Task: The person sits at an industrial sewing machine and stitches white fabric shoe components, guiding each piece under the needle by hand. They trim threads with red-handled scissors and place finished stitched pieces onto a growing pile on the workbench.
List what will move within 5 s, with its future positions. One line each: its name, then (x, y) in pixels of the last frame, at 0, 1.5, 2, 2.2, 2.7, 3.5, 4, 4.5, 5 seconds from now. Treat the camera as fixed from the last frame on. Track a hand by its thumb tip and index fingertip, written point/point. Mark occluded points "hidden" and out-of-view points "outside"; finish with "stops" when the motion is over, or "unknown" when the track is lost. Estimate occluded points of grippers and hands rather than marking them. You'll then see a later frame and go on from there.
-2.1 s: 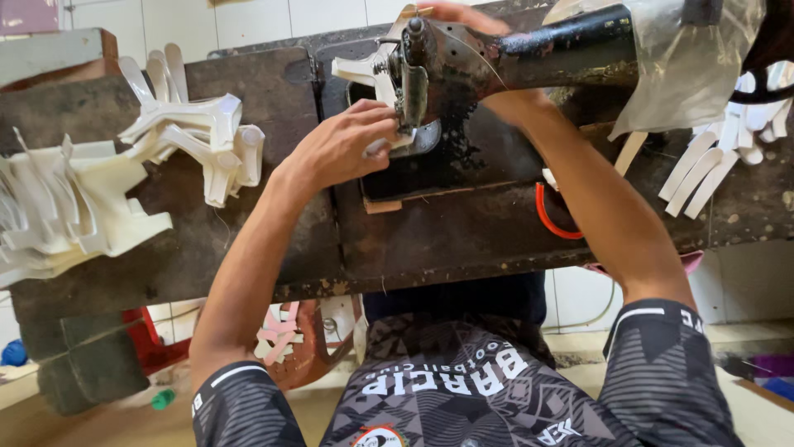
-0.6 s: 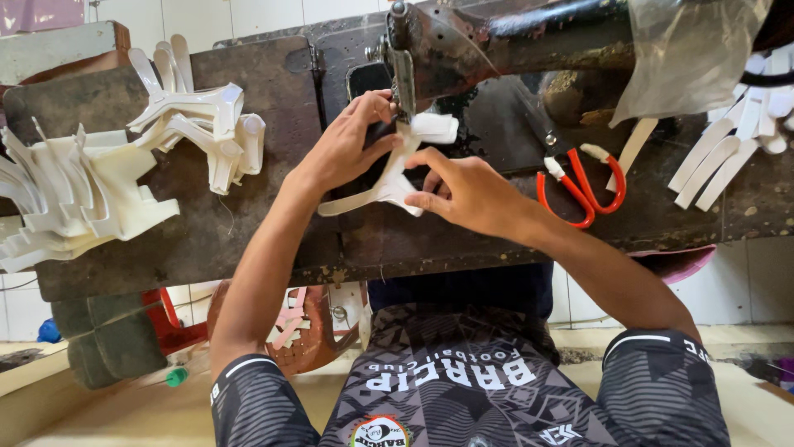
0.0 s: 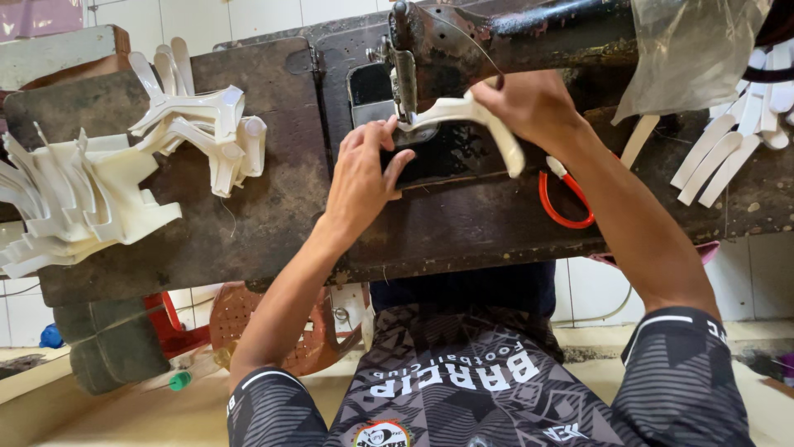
white shoe upper with strap: (469, 112) (346, 131) (339, 155) (342, 160) (345, 98) (345, 87) (351, 76) stops
white Y-shaped shoe upper: hidden hidden hidden hidden hidden hidden (62, 234) (222, 199) (511, 205)
left hand: (410, 155)/(392, 122) (407, 160)/(403, 145) (430, 157)/(404, 132) (432, 152)/(402, 128) (400, 139)/(387, 109) (394, 139)/(379, 118) (131, 225)/(95, 233) (279, 277)/(262, 281) (485, 225)/(475, 207)
right hand: (477, 92)/(491, 90) (445, 86)/(438, 81) (446, 87)/(438, 81) (444, 89)/(438, 82) (469, 121)/(459, 104) outside (340, 259)/(327, 219) (319, 231)/(304, 213) (491, 232)/(508, 218)

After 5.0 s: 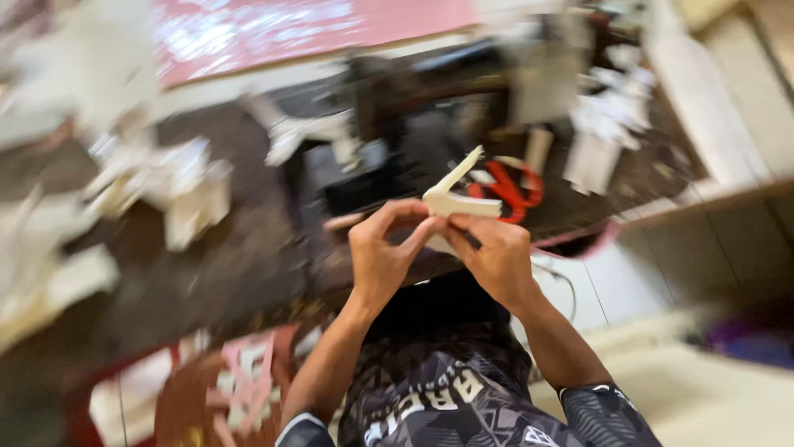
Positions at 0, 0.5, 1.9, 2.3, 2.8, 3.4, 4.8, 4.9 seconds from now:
white shoe upper with strap: (310, 129) (310, 129) (310, 129) (310, 129) (310, 129) (310, 129) (311, 70) (286, 79)
white Y-shaped shoe upper: (453, 201) (573, 229) (435, 189) (401, 201) (397, 174) (396, 173) (382, 165) (382, 165)
red-handled scissors: (490, 180) (490, 180) (490, 180) (490, 180) (490, 180) (490, 180) (433, 162) (438, 162)
left hand: (436, 220)/(425, 206) (536, 241)/(536, 233) (409, 205)/(399, 183) (369, 213)/(370, 195) (364, 189)/(362, 178) (363, 186)/(359, 175) (294, 41)/(277, 37) (235, 52)/(220, 49)
right hand: (442, 229)/(453, 215) (544, 252)/(550, 242) (421, 181)/(440, 163) (371, 185)/(389, 166) (368, 103)/(365, 67) (427, 158)/(429, 126) (418, 183)/(445, 158) (424, 184)/(441, 148)

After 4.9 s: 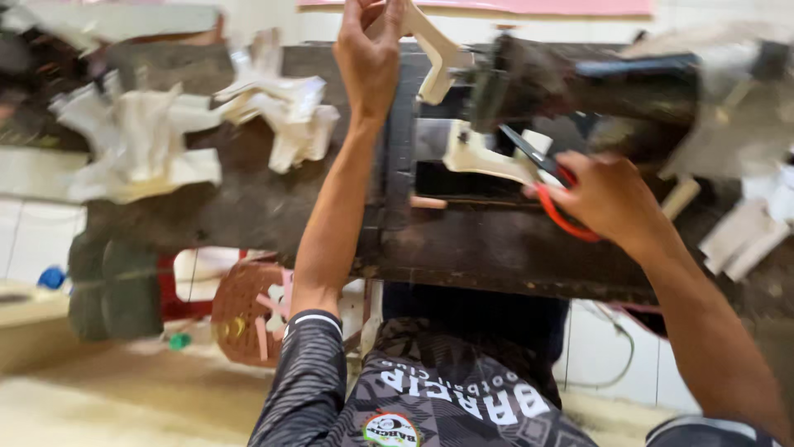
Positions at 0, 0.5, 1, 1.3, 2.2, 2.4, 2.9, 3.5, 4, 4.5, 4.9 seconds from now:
white shoe upper with strap: (428, 40) (277, 85) (278, 95) stops
white Y-shaped shoe upper: (490, 161) (490, 161) (509, 161) (512, 137) (490, 159) (491, 162) (494, 159) (490, 164) (482, 159) stops
red-handled scissors: (552, 176) (587, 214) (613, 218) stops
left hand: outside (235, 52)/(205, 40) (481, 172)/(490, 149) (474, 162)/(488, 134) (489, 185)/(502, 161) (492, 189)/(501, 164) (493, 187)/(503, 160) (469, 188)/(480, 170) (463, 176)/(472, 159) (465, 194)/(473, 171) (461, 192)/(478, 168)
right hand: (526, 195)/(561, 162) (580, 228)/(610, 198) (518, 200)/(549, 152) (490, 158)/(495, 140) (524, 135)/(519, 123) (510, 131)/(513, 130) (512, 136)/(511, 134) (509, 133)/(514, 139) (499, 199)/(502, 182) (497, 196)/(498, 184) (502, 187)/(501, 174)

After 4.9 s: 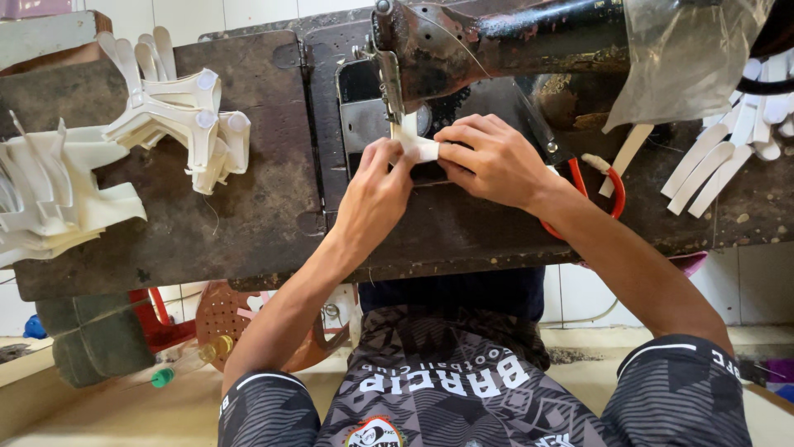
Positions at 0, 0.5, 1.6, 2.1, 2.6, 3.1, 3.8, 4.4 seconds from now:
white Y-shaped shoe upper: (412, 140) (412, 133) (440, 107) (414, 115) (430, 105) (432, 105) (358, 96) (353, 139)
left hand: (403, 178)/(414, 151) (397, 159)/(411, 140) (397, 144)/(390, 130) (387, 133)/(383, 104) (394, 140)/(384, 106) (394, 136)/(383, 100) (383, 148)/(375, 122) (408, 149)/(384, 126)
right hand: (445, 165)/(440, 153) (443, 160)/(437, 144) (424, 170)/(414, 158) (431, 114)/(437, 113) (428, 145)/(425, 139) (444, 91)/(441, 89) (436, 98)/(430, 87) (433, 93)/(427, 87)

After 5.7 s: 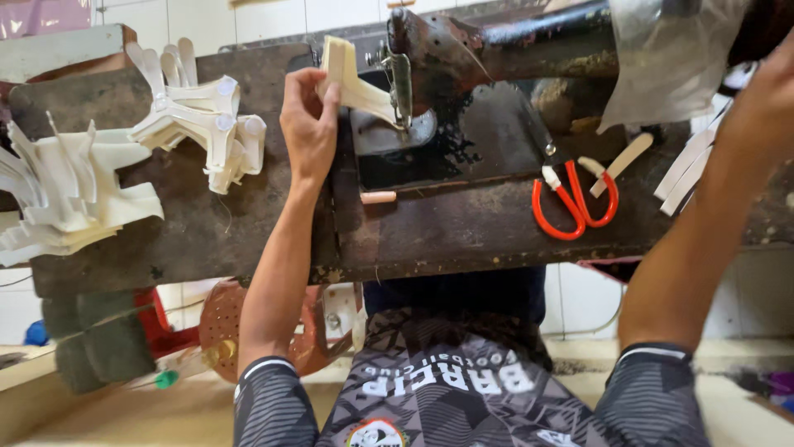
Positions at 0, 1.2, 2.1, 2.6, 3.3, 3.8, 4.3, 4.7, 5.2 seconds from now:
white Y-shaped shoe upper: (356, 87) (365, 146) (365, 146) (365, 146) (365, 146) (365, 146) (385, 130) stops
white fabric strap: (623, 163) (623, 163) (655, 167) (587, 226) (495, 238) (467, 216) (466, 152) (436, 128) (437, 126)
left hand: (335, 86)/(325, 78) (518, 216)/(531, 199) (638, 169)/(641, 151) (579, 206)/(580, 199) (500, 221)/(486, 219) (467, 202)/(460, 181) (400, 156)/(393, 144) (401, 167)/(398, 151) (399, 164)/(401, 139)
right hand: (707, 29)/outside (542, 229)/(548, 212) (659, 205)/(671, 190) (599, 213)/(620, 208) (749, 202)/(759, 201) outside/(571, 404) (464, 151)/(466, 147) (431, 126)/(438, 126) (426, 123)/(435, 122)

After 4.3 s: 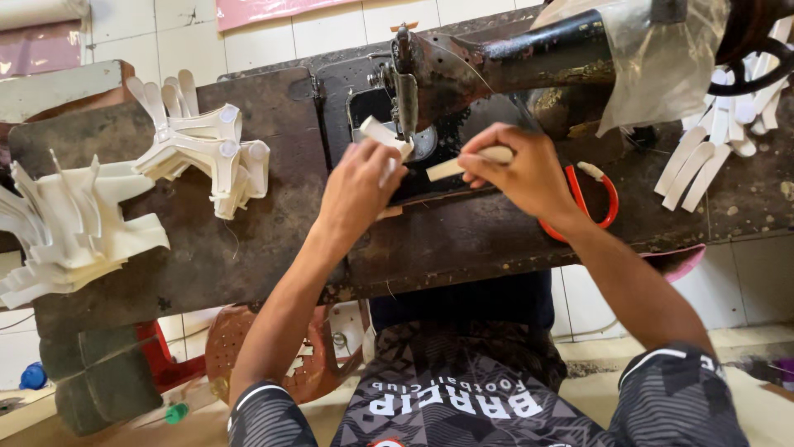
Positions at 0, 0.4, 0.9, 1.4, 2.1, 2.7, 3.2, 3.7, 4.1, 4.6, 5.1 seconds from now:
white Y-shaped shoe upper: (387, 147) (387, 148) (386, 146) (380, 140) (383, 136) (381, 131) (380, 126) (379, 124) (444, 168) (437, 177) (432, 172)
white fabric strap: (469, 163) (436, 139) (437, 137) (441, 133) (440, 137) (425, 134) (426, 134) (435, 129) hidden hidden hidden
left hand: (403, 170)/(396, 160) (405, 181)/(401, 165) (403, 179)/(404, 154) (398, 184)/(409, 142) (393, 172)/(401, 149) (397, 165)/(400, 146) (394, 159)/(396, 144) (393, 160)/(397, 145) (413, 171)/(400, 154) (398, 170)/(400, 157) (398, 159)/(397, 149)
right hand: (468, 161)/(469, 157) (432, 139)/(438, 139) (427, 137)/(434, 135) unknown

